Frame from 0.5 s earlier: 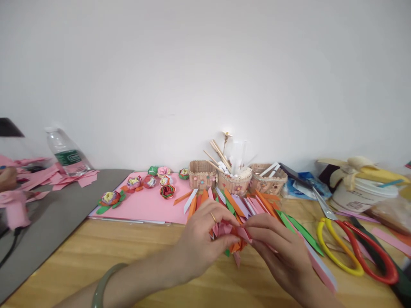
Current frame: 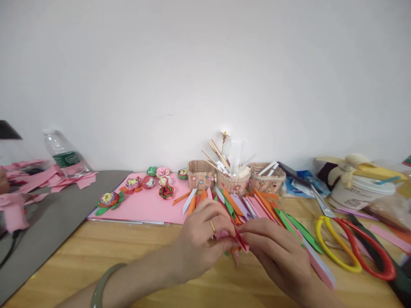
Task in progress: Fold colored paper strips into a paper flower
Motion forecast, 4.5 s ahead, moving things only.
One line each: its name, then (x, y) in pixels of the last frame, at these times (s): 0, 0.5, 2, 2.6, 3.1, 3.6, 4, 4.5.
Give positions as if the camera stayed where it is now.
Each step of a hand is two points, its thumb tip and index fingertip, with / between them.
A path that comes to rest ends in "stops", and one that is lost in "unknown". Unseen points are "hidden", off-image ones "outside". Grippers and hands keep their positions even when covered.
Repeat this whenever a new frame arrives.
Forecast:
pink, red and orange paper lotus flower: (235, 240) (231, 253) (231, 242) (228, 223) (225, 221) (220, 225) (239, 245) (231, 235)
left hand: (241, 240)/(238, 240) (240, 236)/(236, 236) (229, 229)/(233, 215) (237, 240)/(237, 203) (240, 237)/(232, 211) (220, 205)/(229, 208) (239, 234)/(236, 223) (232, 224)/(229, 219)
right hand: (250, 240)/(240, 244) (236, 233)/(239, 242) (247, 233)/(241, 237) (235, 221)/(243, 240) (231, 226)/(241, 240) (236, 216)/(228, 210) (236, 224)/(235, 226) (237, 229)/(231, 223)

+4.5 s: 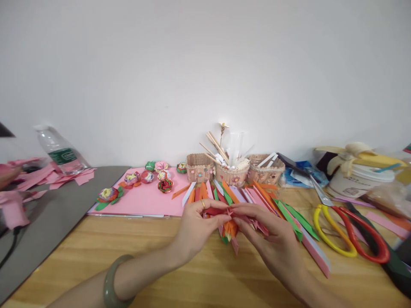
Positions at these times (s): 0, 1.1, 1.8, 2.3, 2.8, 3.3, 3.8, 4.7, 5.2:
pink, red and orange paper lotus flower: (230, 226) (226, 244) (226, 235) (227, 234) (229, 228) (225, 220) (226, 222) (224, 219) (225, 219)
left hand: (231, 215)/(228, 210) (238, 226)/(229, 223) (232, 217)/(229, 217) (223, 220)/(225, 225) (243, 251)/(244, 222) (235, 234)/(228, 214) (230, 277)/(238, 205) (227, 206)/(230, 206) (227, 205)/(227, 209)
right hand: (236, 220)/(230, 214) (230, 223)/(232, 229) (230, 220)/(230, 225) (236, 222)/(234, 228) (243, 222)/(236, 228) (229, 219)/(231, 234) (232, 220)/(238, 231) (227, 220)/(238, 235) (229, 221)/(240, 236)

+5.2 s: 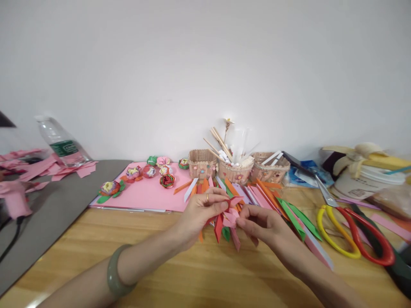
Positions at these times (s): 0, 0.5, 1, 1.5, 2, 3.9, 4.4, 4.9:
pink, red and orange paper lotus flower: (229, 216) (235, 228) (233, 230) (231, 223) (237, 217) (236, 221) (237, 222) (241, 223)
left hand: (232, 203)/(232, 207) (237, 207)/(231, 210) (236, 215)/(237, 211) (237, 219)/(239, 213) (233, 226)/(240, 221) (222, 239)/(228, 244) (229, 252)/(237, 260) (231, 246)/(237, 249)
right hand: (234, 219)/(244, 234) (239, 213)/(234, 213) (238, 213)/(238, 218) (243, 218)/(234, 213) (252, 233)/(237, 225) (254, 251)/(236, 247) (255, 254)/(236, 255) (254, 247)/(246, 249)

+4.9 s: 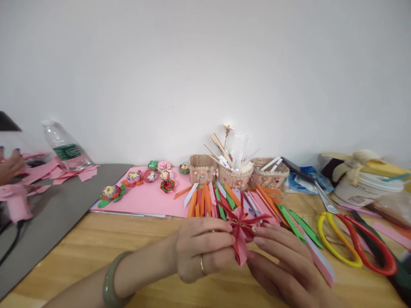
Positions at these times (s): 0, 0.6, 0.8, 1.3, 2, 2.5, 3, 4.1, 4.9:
pink, red and orange paper lotus flower: (240, 229) (241, 254) (237, 253) (235, 250) (232, 242) (233, 241) (233, 230) (229, 225) (227, 225)
left hand: (231, 252)/(236, 255) (240, 237)/(234, 231) (238, 233)/(231, 229) (238, 230)/(236, 232) (236, 226)/(233, 226) (230, 229)/(229, 227) (233, 232)/(237, 209) (237, 217)/(243, 222) (230, 208)/(233, 214)
right hand: (253, 254)/(245, 256) (236, 226)/(242, 238) (233, 226)/(235, 230) (237, 227)/(240, 236) (236, 227)/(236, 233) (238, 229)/(234, 233) (246, 227)/(242, 232) (232, 226)/(234, 240) (232, 229)/(238, 243)

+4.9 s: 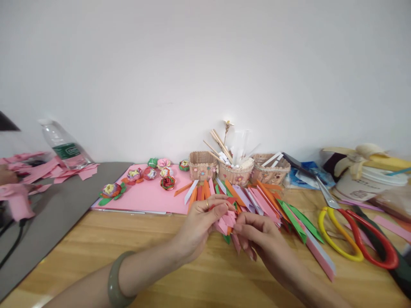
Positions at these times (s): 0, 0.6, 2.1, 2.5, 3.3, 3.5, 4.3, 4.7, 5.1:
pink, red and orange paper lotus flower: (227, 221) (226, 231) (236, 217) (236, 218) (242, 209) (238, 211) (232, 224) (229, 230) (234, 234)
left hand: (230, 204)/(233, 210) (229, 200)/(235, 212) (244, 231)/(242, 204) (241, 221)/(238, 205) (230, 224)/(232, 225) (235, 218)/(232, 214) (234, 215)/(246, 209) (235, 219)/(235, 215) (236, 219)/(232, 218)
right hand: (232, 225)/(238, 239) (228, 246)/(222, 213) (237, 217)/(228, 206) (229, 229)/(222, 216) (243, 206)/(238, 199) (237, 214)/(241, 209) (246, 210)/(241, 196) (237, 217)/(226, 209) (236, 215)/(230, 217)

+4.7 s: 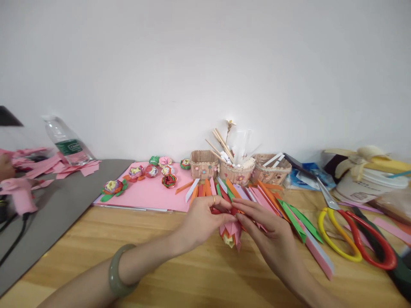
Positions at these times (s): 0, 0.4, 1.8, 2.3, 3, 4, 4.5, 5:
pink, red and orange paper lotus flower: (230, 228) (235, 232) (237, 224) (236, 226) (226, 211) (230, 237) (233, 241) (232, 237)
left hand: (236, 217)/(237, 213) (237, 217)/(233, 217) (228, 199)/(239, 211) (223, 193)/(235, 210) (226, 201)/(226, 202) (231, 204)/(234, 214) (235, 223)/(243, 223) (234, 223)/(234, 220)
right hand: (238, 215)/(227, 207) (237, 213)/(232, 215) (244, 210)/(247, 214) (238, 210)/(240, 213) (242, 202)/(236, 203) (233, 216)/(229, 212) (232, 219)/(237, 219) (232, 218)/(231, 216)

